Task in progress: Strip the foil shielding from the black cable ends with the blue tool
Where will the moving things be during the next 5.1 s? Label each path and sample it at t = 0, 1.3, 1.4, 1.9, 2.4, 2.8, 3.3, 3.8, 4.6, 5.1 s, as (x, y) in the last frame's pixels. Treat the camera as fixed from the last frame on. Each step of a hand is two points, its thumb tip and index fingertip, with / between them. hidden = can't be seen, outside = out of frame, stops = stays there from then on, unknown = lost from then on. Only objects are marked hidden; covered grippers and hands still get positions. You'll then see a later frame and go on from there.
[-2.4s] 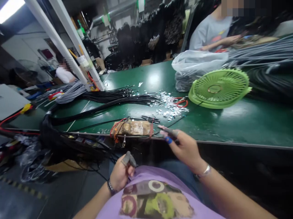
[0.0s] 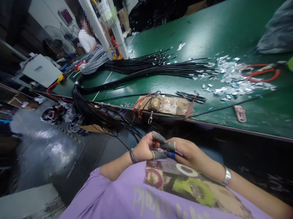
pink clothespin half: (161, 150) (161, 153) (160, 153) (163, 146) (159, 143) (160, 142) (160, 140) (159, 140) (167, 140) (181, 143)
left hand: (171, 162)/(162, 142) (170, 165)/(161, 144) (170, 167)/(161, 145) (164, 146)/(157, 141) (156, 132)/(157, 139) (159, 133)/(154, 142) (158, 131)/(157, 140) (157, 130)/(157, 141) (162, 135)/(157, 143) (174, 132)/(173, 144)
right hand: (171, 148)/(164, 151) (166, 152)/(167, 157) (165, 153)/(166, 157) (163, 147)/(166, 153) (161, 142)/(171, 151) (164, 142)/(166, 148) (171, 141)/(166, 143) (169, 143)/(164, 146) (165, 141)/(168, 143) (189, 143)/(188, 153)

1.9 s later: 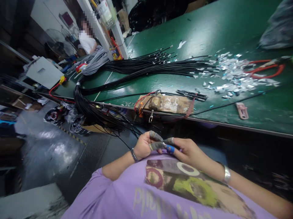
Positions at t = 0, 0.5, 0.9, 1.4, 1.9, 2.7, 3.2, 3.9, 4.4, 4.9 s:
pink clothespin half: (163, 145) (160, 141) (161, 141) (161, 138) (160, 138) (166, 138) (180, 140) (170, 135) (168, 134) (165, 139)
left hand: (165, 145)/(158, 139) (157, 130)/(158, 138) (160, 132)/(156, 141) (159, 130)/(158, 139) (157, 128)/(158, 140) (163, 134)/(158, 141) (175, 131)/(174, 143) (165, 126)/(169, 141) (160, 123)/(169, 141) (170, 142)/(166, 137)
right hand: (164, 145)/(167, 152) (162, 140)/(173, 149) (165, 141)/(168, 147) (173, 140)/(167, 141) (170, 141)/(165, 144) (166, 139)/(169, 141) (189, 141)/(190, 151) (175, 134)/(179, 146) (173, 134)/(175, 145) (168, 137)/(172, 147)

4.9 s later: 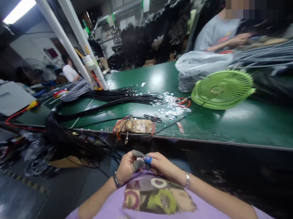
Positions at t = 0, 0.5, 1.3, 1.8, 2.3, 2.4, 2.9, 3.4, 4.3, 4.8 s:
pink clothespin half: (180, 127) (166, 140) (140, 162) (142, 165) (143, 164) (142, 164) (142, 164) (141, 165) (140, 161) (134, 156)
pink clothespin half: (141, 159) (142, 155) (141, 156) (142, 158) (142, 159) (143, 158) (142, 159) (142, 159) (138, 157) (132, 153)
left hand: (144, 160)/(142, 157) (142, 156)/(138, 154) (138, 156)/(141, 154) (139, 172)/(143, 156) (138, 170)/(144, 157) (137, 169)/(144, 156) (136, 173)/(144, 159) (136, 173)/(143, 159) (140, 166)/(141, 155) (133, 161)/(129, 144)
right hand: (142, 157)/(148, 166) (180, 128)/(181, 129) (153, 160)/(144, 161) (151, 161)/(143, 162) (152, 161)/(145, 162) (151, 161)/(143, 162) (151, 161)/(143, 162) (153, 164)/(143, 163) (147, 161)/(143, 152) (131, 159)/(132, 161)

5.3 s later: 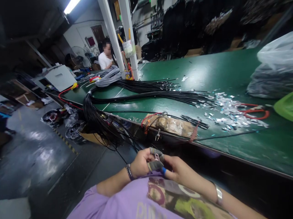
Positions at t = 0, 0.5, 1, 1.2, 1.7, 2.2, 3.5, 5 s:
pink clothespin half: (161, 153) (159, 152) (157, 151) (159, 149) (157, 145) (158, 143) hidden hidden
pink clothespin half: (157, 158) (156, 159) (161, 150) (162, 147) (161, 143) (161, 141) (158, 139) (158, 136)
left hand: (163, 165)/(160, 154) (158, 149)/(153, 152) (159, 131)/(162, 137) (162, 132)/(163, 138) (163, 133)/(165, 138) (162, 133)/(166, 138) (160, 131)/(162, 135) (142, 118)/(144, 113)
right hand: (158, 168)/(160, 167) (154, 163)/(156, 163) (159, 156)/(159, 155) (159, 153)/(160, 151) (157, 147)/(158, 148) (158, 145)/(160, 146) (154, 142)/(158, 143) (183, 132)/(180, 132)

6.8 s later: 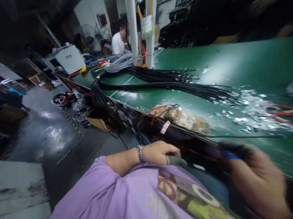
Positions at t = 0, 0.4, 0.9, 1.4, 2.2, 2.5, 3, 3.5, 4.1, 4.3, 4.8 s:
bunch of black cables: (128, 125) (136, 124) stops
black metal snips: hidden (173, 144) (176, 141) (179, 142) (184, 145) (180, 145) (177, 149) (177, 149) (176, 151) (175, 152) (175, 148)
left hand: (190, 173)/(175, 166) (166, 152)/(156, 154) (171, 144)/(163, 148) (168, 150)/(165, 152) (172, 153)/(166, 155) (172, 150)/(163, 150) (173, 150)/(163, 150) (173, 151)/(162, 149) (172, 151)/(162, 151) (173, 152)/(162, 152) (167, 151)/(163, 153)
right hand: (213, 151)/(212, 147) (167, 147)/(170, 150) (178, 140)/(173, 150) (173, 143)/(173, 148) (175, 140)/(178, 154) (179, 149)/(174, 147) (180, 153)/(177, 151) (181, 154)/(179, 152) (178, 154)/(177, 154) (178, 156)/(174, 153) (177, 145)/(175, 156)

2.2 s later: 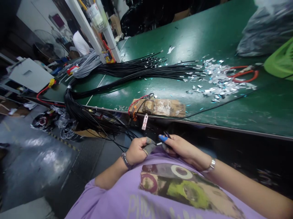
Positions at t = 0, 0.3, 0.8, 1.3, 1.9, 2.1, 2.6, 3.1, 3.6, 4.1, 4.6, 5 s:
black metal snips: (166, 136) (163, 137) (162, 141) (161, 141) (161, 143) (161, 144) (159, 142) (175, 135) (183, 132) (192, 128) (203, 122) (169, 130)
left hand: (159, 147)/(155, 149) (158, 144)/(151, 145) (158, 144)/(151, 145) (158, 145)/(150, 145) (158, 145)/(150, 147) (159, 146)/(150, 148) (155, 146)/(152, 148) (150, 148)/(148, 150) (152, 144)/(147, 147) (163, 139)/(155, 141) (164, 134)/(157, 138) (165, 135)/(158, 138)
right hand: (158, 133)/(165, 144) (164, 140)/(161, 138) (167, 143)/(165, 141) (168, 143)/(166, 142) (165, 145)/(164, 144) (166, 146)/(162, 144) (160, 137)/(163, 147) (167, 135)/(169, 140) (162, 146)/(154, 144) (159, 138)/(165, 141) (191, 117)/(184, 128) (162, 133)/(164, 135)

